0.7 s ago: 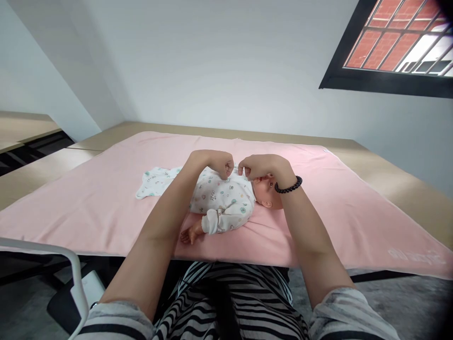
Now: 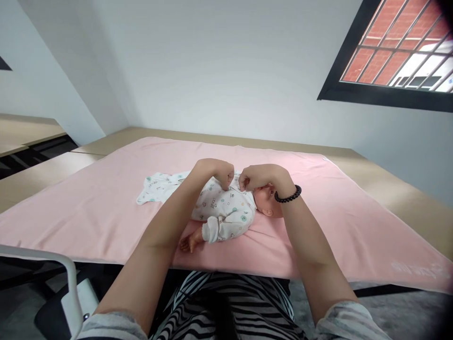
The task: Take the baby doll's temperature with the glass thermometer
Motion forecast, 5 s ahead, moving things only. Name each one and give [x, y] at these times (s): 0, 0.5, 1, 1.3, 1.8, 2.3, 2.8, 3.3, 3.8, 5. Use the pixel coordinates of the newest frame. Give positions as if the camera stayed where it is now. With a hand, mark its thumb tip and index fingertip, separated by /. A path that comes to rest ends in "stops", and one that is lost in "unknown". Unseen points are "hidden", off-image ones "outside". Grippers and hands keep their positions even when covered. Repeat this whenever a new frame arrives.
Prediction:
left hand: [224, 191]/[226, 187] [222, 188]/[225, 185] [207, 189]/[210, 184] [208, 187]/[210, 183] [209, 189]/[212, 183] [209, 190]/[211, 186] [209, 187]/[212, 184] [209, 186]/[210, 182] [202, 185]/[205, 182] [205, 193]/[210, 192]

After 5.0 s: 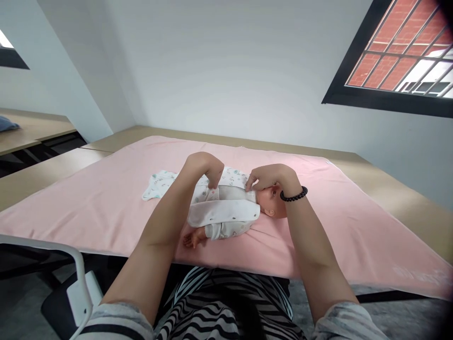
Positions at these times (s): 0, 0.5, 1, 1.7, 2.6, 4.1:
glass thermometer with blue tip: hidden hidden hidden [263, 177] [233, 174] hidden
left hand: [209, 191]/[214, 190] [214, 177]/[220, 167] [217, 173]/[224, 161] [227, 173]/[233, 169] [229, 168]/[228, 168] [226, 168]/[222, 156]
right hand: [260, 192]/[247, 193] [258, 181]/[247, 174] [272, 174]/[263, 162] [271, 182]/[271, 181] [245, 174]/[243, 173] [247, 176]/[245, 171]

